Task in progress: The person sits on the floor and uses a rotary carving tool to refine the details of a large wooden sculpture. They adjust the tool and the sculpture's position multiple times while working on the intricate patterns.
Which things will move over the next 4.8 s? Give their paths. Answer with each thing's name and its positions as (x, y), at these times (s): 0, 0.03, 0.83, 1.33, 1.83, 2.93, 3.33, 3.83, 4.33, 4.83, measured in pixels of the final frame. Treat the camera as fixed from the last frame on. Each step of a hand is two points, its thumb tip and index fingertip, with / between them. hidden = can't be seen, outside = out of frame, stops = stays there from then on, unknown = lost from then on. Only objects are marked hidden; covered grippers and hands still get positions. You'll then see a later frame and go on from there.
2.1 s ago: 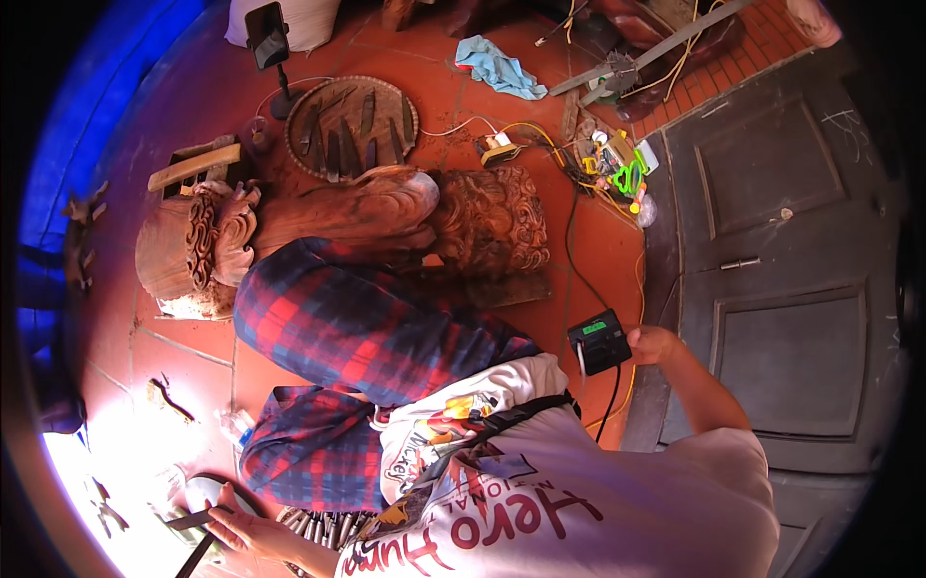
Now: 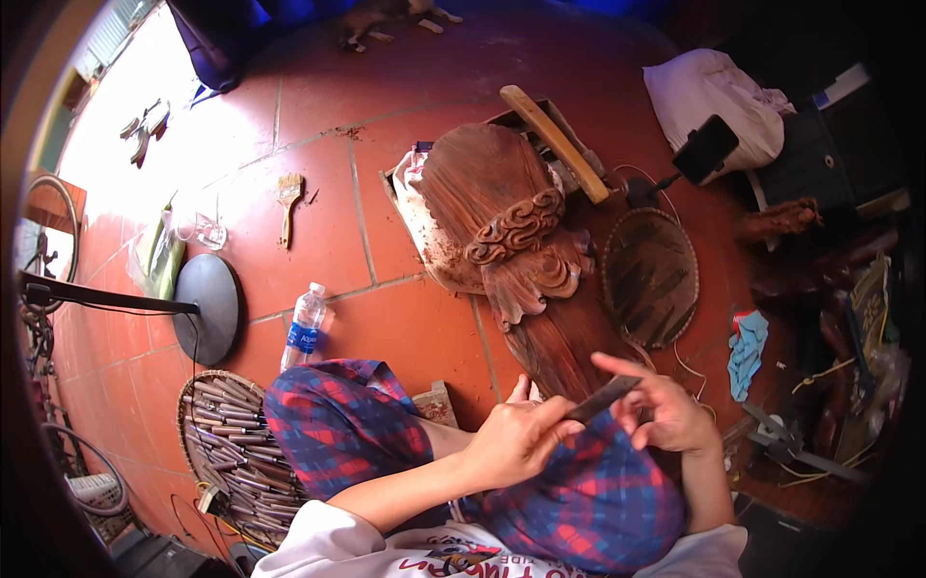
flat steel scraper blade: (605, 397) (617, 396) (698, 284) (648, 305) hidden hidden (642, 313) stops
left hand: (573, 429)/(570, 421) (579, 424)/(574, 415) (542, 380)/(539, 379) (535, 384)/(533, 382) (546, 385)/(535, 383) (558, 381)/(554, 372) (531, 370)/(524, 372) (507, 349)/(495, 352) (505, 356)/(490, 346) (495, 351)/(482, 340)
right hand: (631, 436)/(599, 375) (624, 425)/(584, 369) (682, 286)/(684, 285) (643, 309)/(648, 311) (656, 300)/(656, 293) (568, 388)/(613, 310) (564, 391)/(604, 327) (689, 465)/(701, 455) (673, 446)/(702, 433) (655, 444)/(643, 450)

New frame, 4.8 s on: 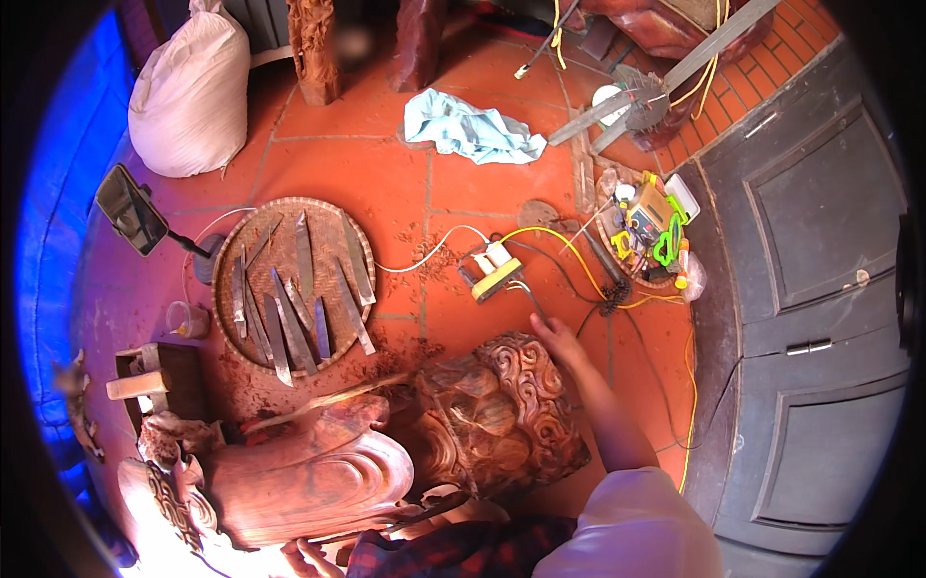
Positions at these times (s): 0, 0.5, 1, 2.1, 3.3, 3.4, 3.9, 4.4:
rotary carving handpiece with coiled cord: hidden hidden hidden (448, 412) (186, 522) (193, 523) (223, 508) (203, 423)
small woven basket with power unit and tools: (644, 231) (644, 231) (644, 231) (644, 231) (633, 228) (633, 235) (619, 294) (622, 289)
small rotary bit with thick tip: hidden hidden hidden (367, 404) (103, 501) (107, 498) (129, 477) (101, 337)
left hand: (301, 541)/(299, 534) (301, 541)/(305, 541) (328, 538)/(328, 545) (460, 453)/(442, 385) (143, 515)/(142, 485) (151, 513)/(151, 483) (178, 499)/(183, 469) (162, 406)/(185, 388)
right hand: (531, 317)/(539, 322) (629, 290)/(630, 289) (615, 252)/(625, 237) (485, 434)/(484, 375) (617, 294)/(627, 274) (615, 299)/(627, 275) (624, 390)/(617, 373) (582, 186)/(606, 177)

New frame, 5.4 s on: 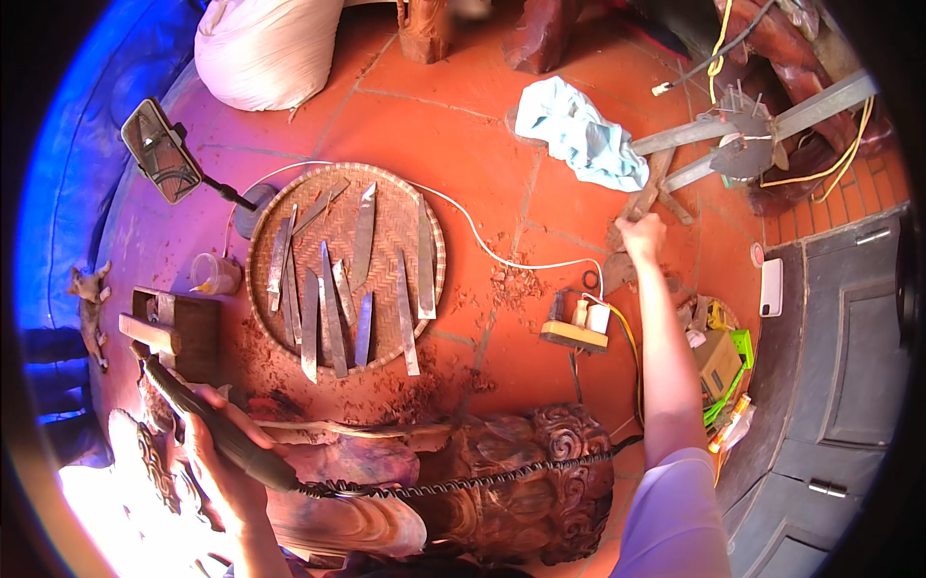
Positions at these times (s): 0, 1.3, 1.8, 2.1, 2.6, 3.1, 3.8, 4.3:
rotary carving handpiece with coiled cord: (224, 431) (272, 547) outside outside outside outside outside (373, 576)
gray metal stand with round bit holder: (747, 139) (690, 140) stops
small rotary bit with thick tip: (135, 344) (210, 505) outside outside outside outside (521, 206) (648, 132)
left hand: (183, 413)/(213, 396) (277, 568)/(275, 538) outside outside outside outside outside outside
right hand: (617, 219)/(635, 227) outside/(293, 538) outside outside outside/(245, 555) outside (531, 232)/(535, 216) (648, 145)/(660, 137)

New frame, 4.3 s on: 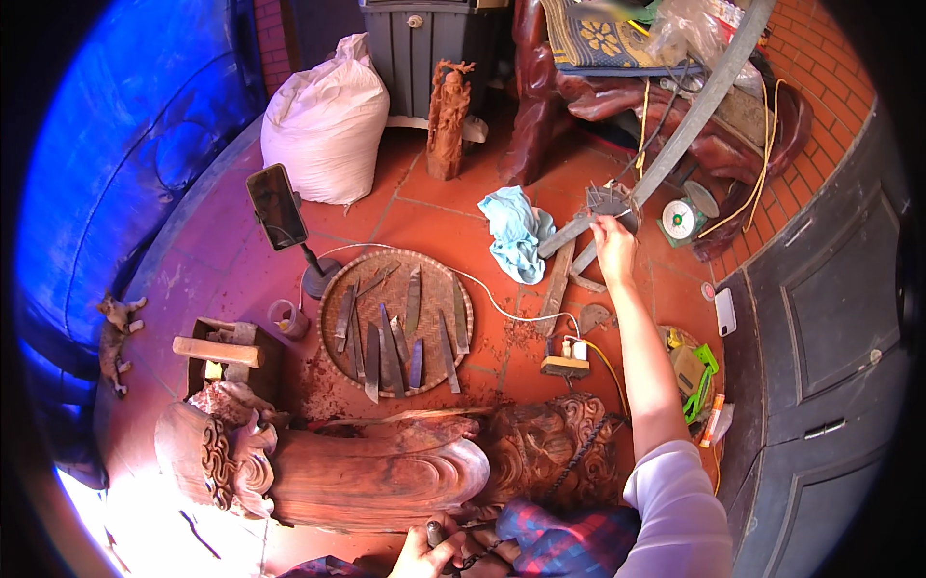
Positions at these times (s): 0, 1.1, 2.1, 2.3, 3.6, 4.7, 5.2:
rotary carving handpiece with coiled cord: (438, 538) (426, 540) (450, 530) (446, 538) (388, 526) (369, 544) (287, 535)
small rotary burr with thin shank: hidden (460, 356) (429, 507) (409, 524) (342, 498) (273, 532) (265, 528)
left hand: (455, 536)/(458, 544) (441, 536)/(440, 538) (473, 531)/(466, 533) (464, 538)/(458, 538) (372, 506)/(391, 502) (277, 546)/(294, 524) (175, 541)/(167, 513)
right hand: (594, 225)/(601, 219) (481, 345)/(488, 340) (422, 494)/(420, 490) (401, 506)/(403, 503) (411, 521)/(393, 485) (444, 527)/(430, 510) (686, 386)/(691, 384)

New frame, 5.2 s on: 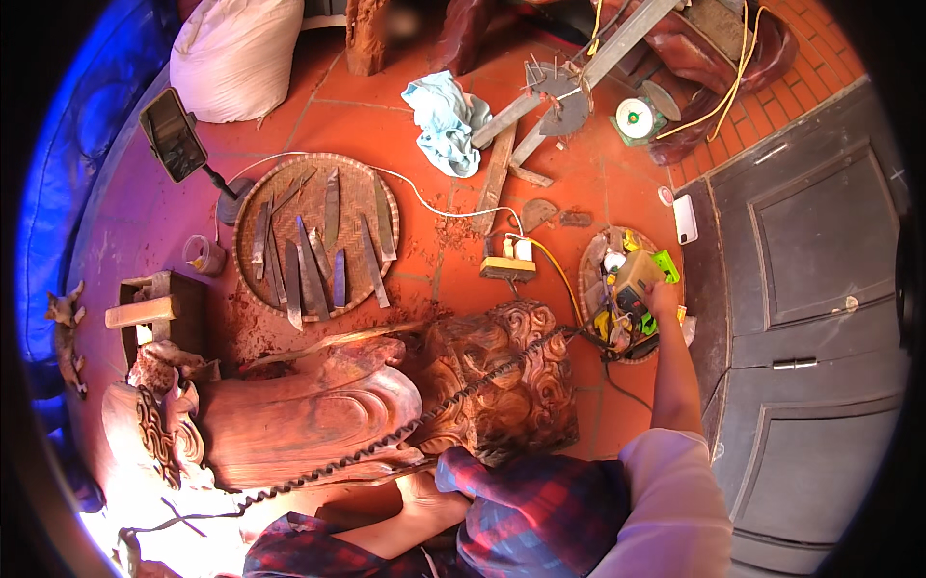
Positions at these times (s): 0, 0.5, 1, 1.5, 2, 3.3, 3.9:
rotary carving handpiece with coiled cord: (229, 507) (175, 501) (253, 523) outside outside (209, 422) (228, 459)
small rotary burr with thin shank: (198, 508) (189, 505) (179, 501) (174, 552) (191, 536) (186, 413) (207, 444)
left hand: (147, 542)/(131, 513) (137, 531)/(123, 501) (184, 511)/(193, 488) (177, 559)/(177, 548) (206, 538)/(215, 532) (197, 433)/(218, 410) (221, 457)/(241, 438)
right hand: (644, 292)/(649, 290) (642, 290)/(645, 280) (381, 407)/(296, 339) outside/(180, 575) outside/(204, 572) (209, 434)/(193, 408) (224, 465)/(201, 444)

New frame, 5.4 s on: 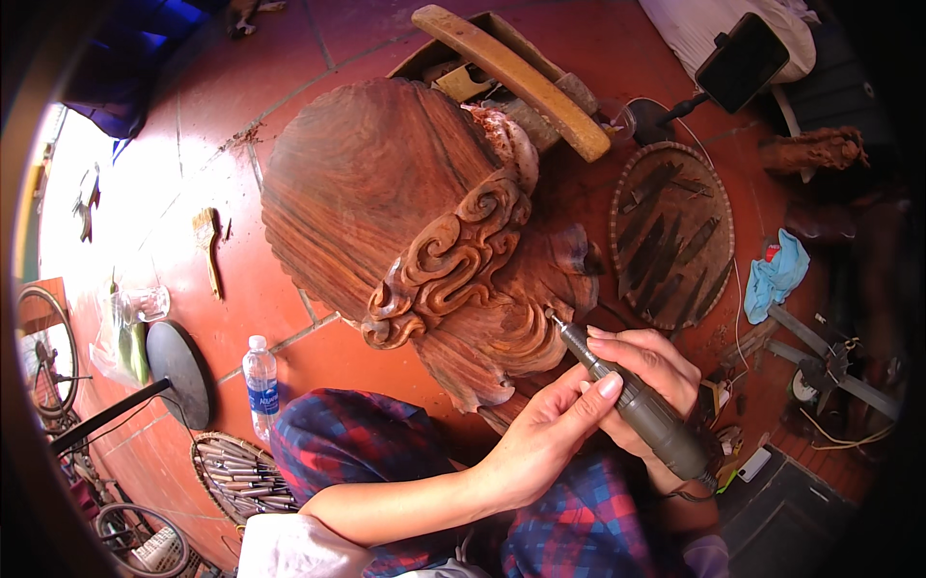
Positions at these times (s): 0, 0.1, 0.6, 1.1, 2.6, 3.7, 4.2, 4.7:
left hand: (606, 377)/(634, 379) (605, 372)/(634, 373) (596, 366)/(631, 358) (606, 388)/(635, 382) (601, 392)/(634, 381) (608, 382)/(638, 381) (600, 369)/(636, 358) (595, 359)/(627, 346)
right hand: (592, 380)/(601, 338) (592, 376)/(600, 331) (589, 371)/(596, 326) (594, 392)/(602, 349) (597, 392)/(600, 357) (601, 387)/(605, 349) (597, 373)/(600, 333) (590, 367)/(594, 326)

